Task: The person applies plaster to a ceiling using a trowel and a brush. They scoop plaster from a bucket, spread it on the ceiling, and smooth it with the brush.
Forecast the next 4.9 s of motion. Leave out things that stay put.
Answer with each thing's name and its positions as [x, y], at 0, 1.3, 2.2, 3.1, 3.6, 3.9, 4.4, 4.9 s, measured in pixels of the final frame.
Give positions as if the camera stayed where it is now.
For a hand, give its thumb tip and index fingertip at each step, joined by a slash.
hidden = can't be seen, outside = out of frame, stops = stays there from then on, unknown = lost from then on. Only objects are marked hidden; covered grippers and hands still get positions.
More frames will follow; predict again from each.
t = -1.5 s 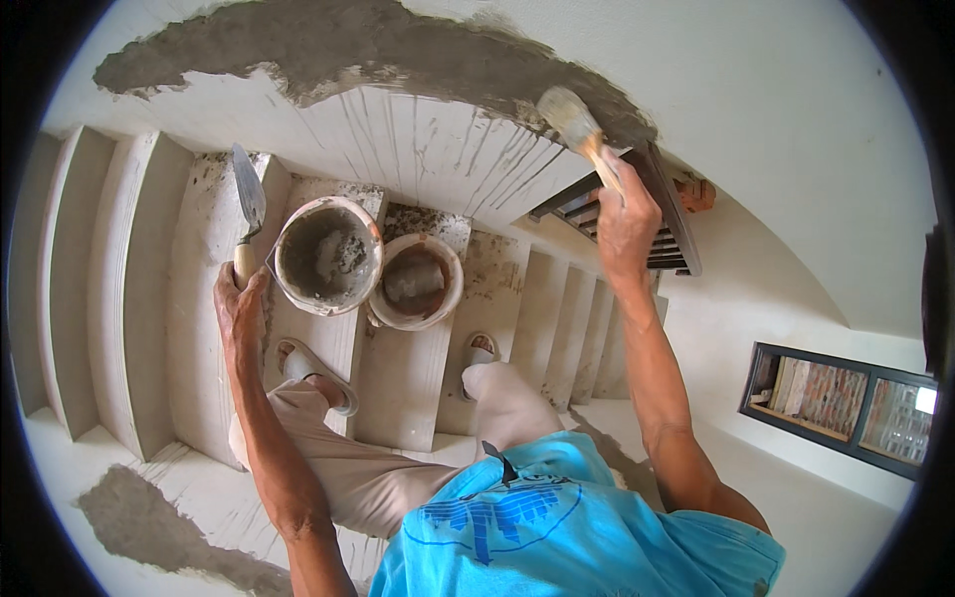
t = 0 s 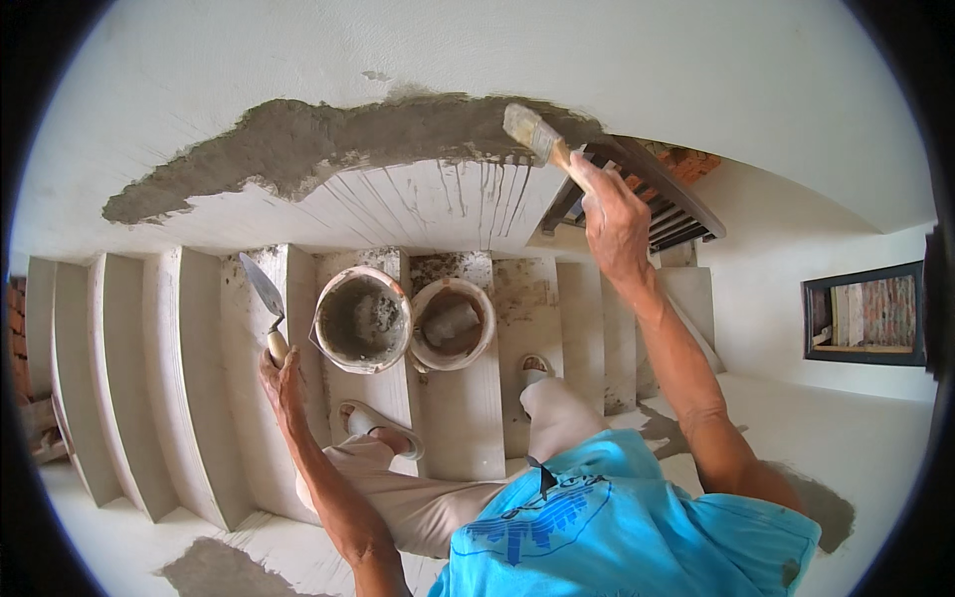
paintbrush with wooden handle: [549, 146] [604, 165] [577, 160] [619, 156] [644, 175] [642, 158] [632, 181] [614, 183]
right hand: [599, 198]/[586, 160] [637, 210]/[630, 175] [619, 194]/[596, 165] [658, 199]/[639, 164] [679, 214]/[662, 179] [677, 201]/[661, 168] [668, 219]/[653, 188] [657, 220]/[638, 190]

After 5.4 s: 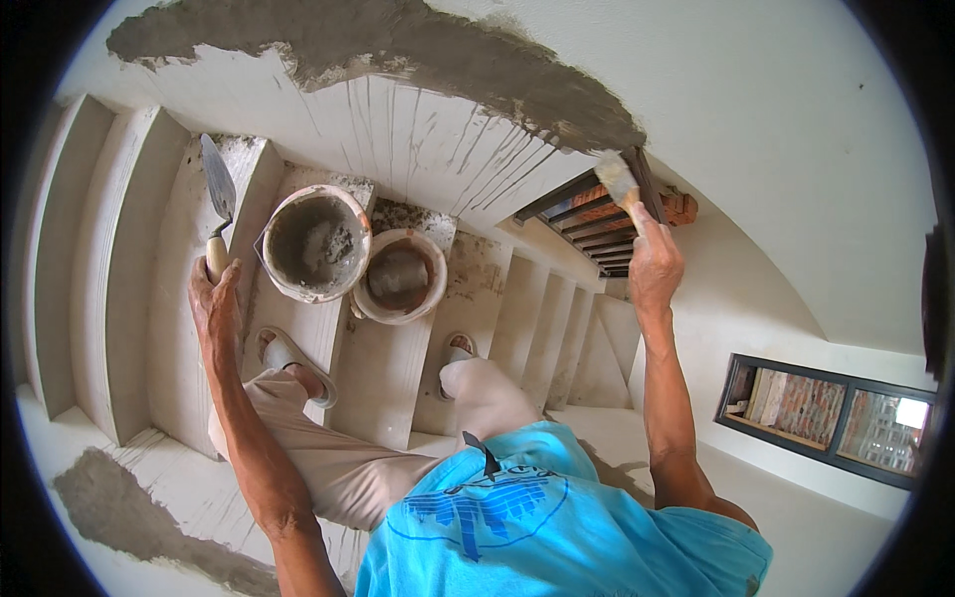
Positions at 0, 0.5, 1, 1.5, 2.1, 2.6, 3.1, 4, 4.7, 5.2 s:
pointed trowel with wooden handle: [221, 210] [221, 208] [229, 206] [227, 209] [220, 202] [225, 197] [205, 195] [190, 172] [172, 188] [171, 220]
paintbrush with wooden handle: [625, 194] [587, 169] [533, 137] [541, 133] [449, 51] [464, 51] [501, 90] [408, 19] [515, 138] [390, 249]
left hand: [237, 264]/[226, 270] [236, 260]/[225, 265] [242, 259]/[229, 260] [243, 262]/[231, 265] [236, 253]/[224, 256] [237, 253]/[226, 257] [221, 239]/[211, 247] [208, 211]/[202, 222] [195, 224]/[191, 236] [194, 244]/[188, 252]
right hand: [647, 232]/[640, 200] [623, 210]/[608, 180] [583, 172]/[557, 139] [581, 175]/[560, 139] [503, 92]/[475, 50] [507, 105]/[489, 58] [538, 144]/[524, 99] [459, 72]/[434, 23] [550, 199]/[538, 155] [434, 251]/[411, 240]

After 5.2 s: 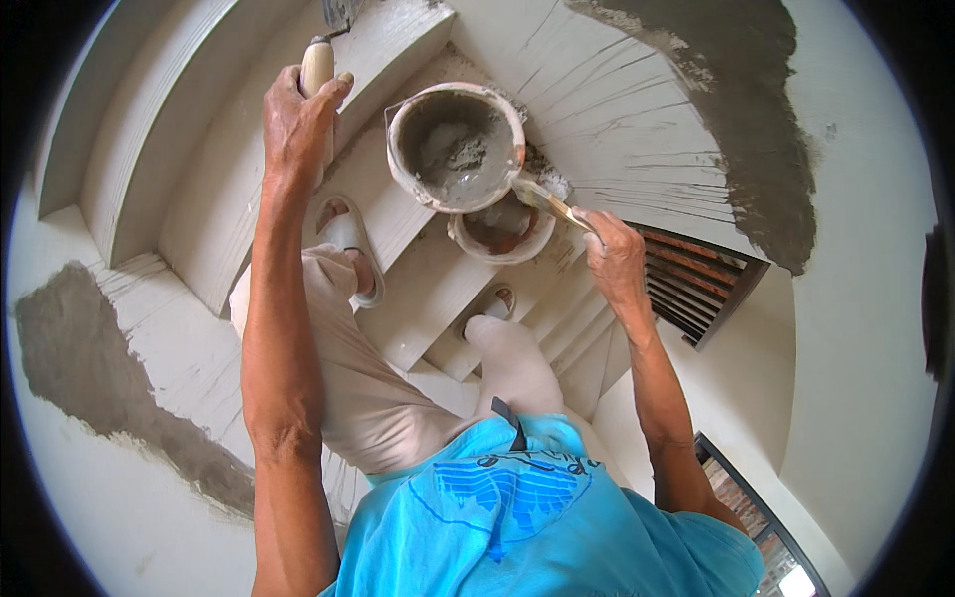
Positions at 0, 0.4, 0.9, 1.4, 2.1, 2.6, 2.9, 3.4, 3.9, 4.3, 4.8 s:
pointed trowel with wooden handle: [328, 33] [319, 53] [293, 101] [305, 80] [290, 71] [293, 56] [307, 41] [315, 34] stops
paintbrush with wooden handle: [552, 206] [499, 235] [487, 240] [487, 237] [522, 252] [564, 29] outside outside outside outside outside
left hand: [348, 76]/[325, 80] [342, 99]/[317, 102] [319, 165]/[291, 176] [326, 154]/[301, 163] [315, 131]/[299, 144] [319, 110]/[301, 124] [329, 98]/[311, 109] [332, 93]/[314, 100] stops
right hand: [593, 234]/[579, 212] [519, 249]/[515, 240] [487, 247]/[483, 242] [487, 248]/[484, 243] [527, 271]/[528, 265] [553, 90]/[553, 74] outside [615, 27]/[615, 24] [656, 26]/[653, 22] outside [653, 28]/[648, 25]

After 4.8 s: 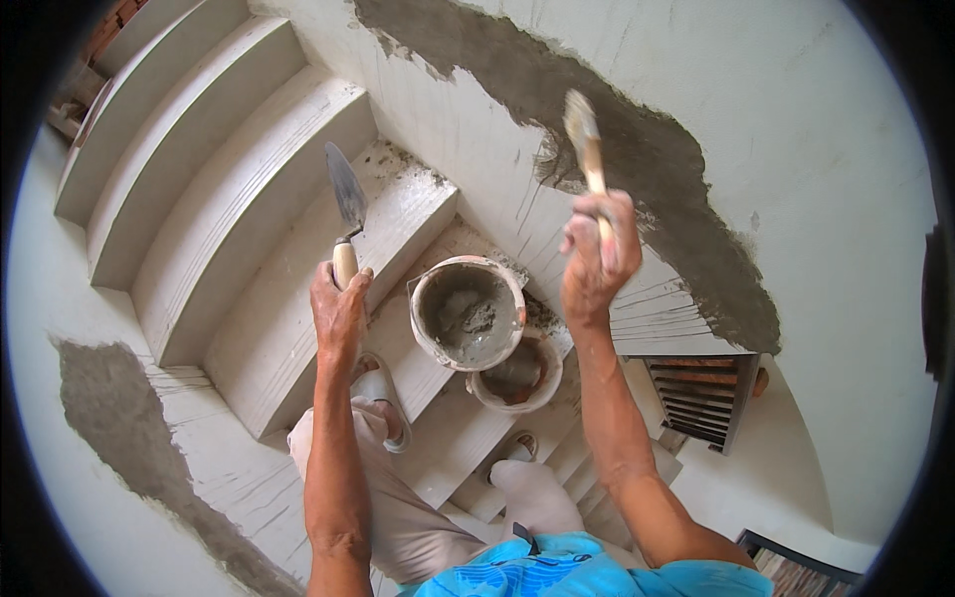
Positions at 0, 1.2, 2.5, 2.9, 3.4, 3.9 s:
pointed trowel with wooden handle: [349, 219] [365, 218] [372, 221] [365, 219] [370, 220] [375, 218]
paintbrush with wooden handle: [589, 154] [721, 216] [584, 183] [623, 224] [627, 215] [660, 213]
left hand: [367, 271]/[353, 278] [381, 270]/[364, 273] [383, 271]/[368, 273] [377, 270]/[363, 274] [382, 271]/[367, 273] [387, 269]/[371, 271]
right hand: [584, 210]/[581, 207] [694, 254]/[689, 253] [584, 225]/[583, 224] [616, 269]/[616, 266] [627, 265]/[626, 264] [650, 261]/[649, 260]

